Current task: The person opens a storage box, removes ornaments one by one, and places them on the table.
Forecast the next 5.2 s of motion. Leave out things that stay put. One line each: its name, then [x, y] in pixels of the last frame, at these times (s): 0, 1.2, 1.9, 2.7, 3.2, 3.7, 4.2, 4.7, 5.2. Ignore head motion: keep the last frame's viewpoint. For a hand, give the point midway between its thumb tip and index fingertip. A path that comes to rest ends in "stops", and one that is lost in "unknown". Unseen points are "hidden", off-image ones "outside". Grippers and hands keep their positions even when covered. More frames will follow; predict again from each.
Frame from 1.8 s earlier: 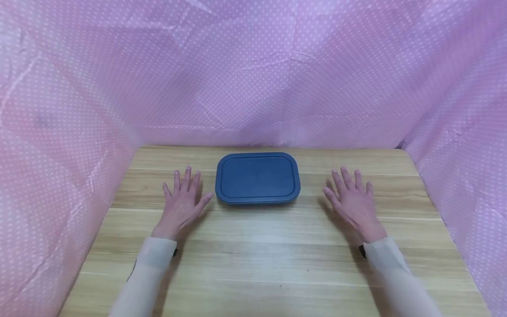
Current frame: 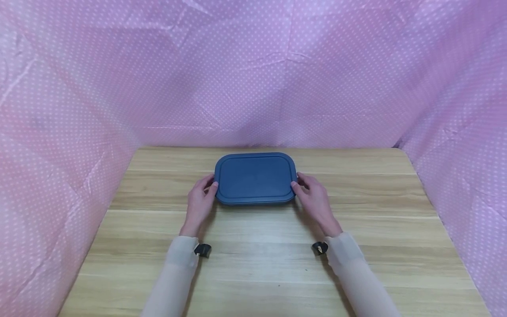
dark blue box lid: [256, 178] [257, 178] [257, 177] [255, 175] [248, 178] [236, 183] [222, 189] [205, 195] [189, 201]
left hand: [212, 179] [213, 180] [213, 178] [209, 178] [199, 180] [186, 185] [171, 190] [152, 197] [136, 202]
right hand: [294, 178] [296, 179] [297, 178] [296, 178] [290, 181] [279, 186] [265, 192] [247, 199] [229, 204]

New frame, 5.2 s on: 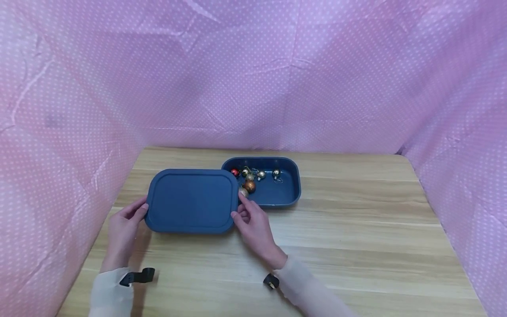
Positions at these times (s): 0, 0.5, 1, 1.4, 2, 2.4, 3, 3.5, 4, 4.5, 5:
dark blue box lid: [193, 201] [181, 206] [173, 212] [173, 213] [178, 214] stops
left hand: [141, 201] [130, 206] [122, 212] [122, 213] [130, 214] [129, 214] [131, 209] [165, 198] [200, 191] [222, 187] [236, 183]
right hand: [232, 205] [219, 211] [208, 215] [207, 215] [212, 217] [212, 219] [216, 218] [236, 214] [269, 201] [285, 193] [292, 186]

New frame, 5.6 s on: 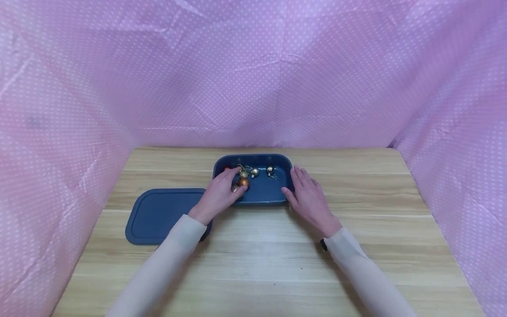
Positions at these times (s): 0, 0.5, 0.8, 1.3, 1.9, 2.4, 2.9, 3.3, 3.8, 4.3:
orange glitter ball ornament: [243, 183] [243, 183] [243, 184] [246, 182] [248, 183] [255, 195] [264, 214] [266, 227] [265, 233] [267, 232]
left hand: [241, 178] [243, 181] [244, 185] [246, 183] [248, 185] [255, 198] [264, 218] [266, 230] [266, 235] [268, 234]

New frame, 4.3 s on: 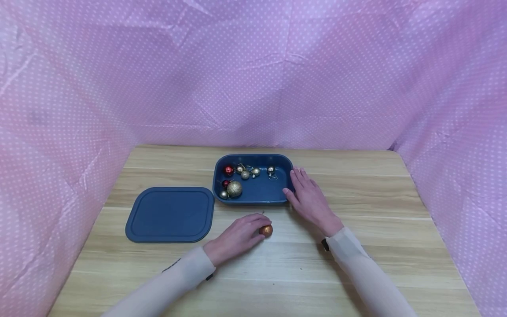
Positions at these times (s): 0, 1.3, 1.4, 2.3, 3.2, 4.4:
large gold glitter ball ornament: [234, 189] [234, 189] [234, 189] [234, 189] [235, 189] [247, 196]
left hand: [267, 233] [243, 188] [241, 185] [236, 185] [234, 189] [244, 198]

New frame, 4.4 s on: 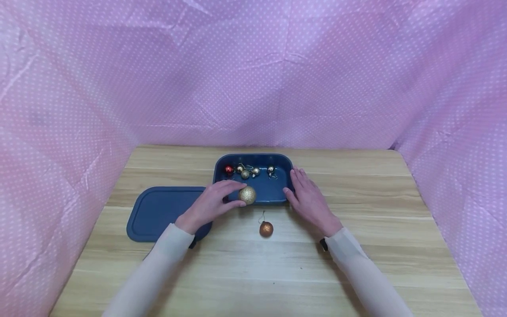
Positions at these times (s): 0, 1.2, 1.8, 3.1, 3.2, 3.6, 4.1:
large gold glitter ball ornament: [247, 195] [248, 222] [249, 224] stops
left hand: [243, 197] [245, 225] [246, 225] [243, 226] [242, 225] [235, 215] [223, 190]

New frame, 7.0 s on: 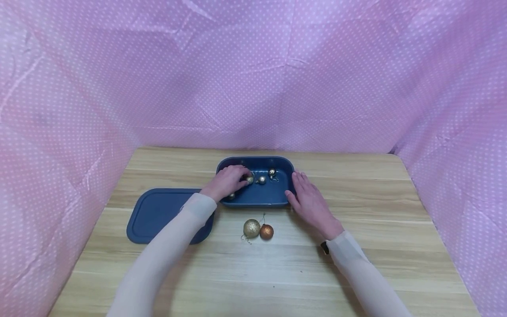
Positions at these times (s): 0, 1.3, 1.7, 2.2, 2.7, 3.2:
small gold glitter ball ornament: [250, 179] [248, 179] [247, 181] [243, 192] [234, 212] [232, 220]
left hand: [248, 180] [246, 180] [244, 184] [240, 196] [231, 216] [229, 226]

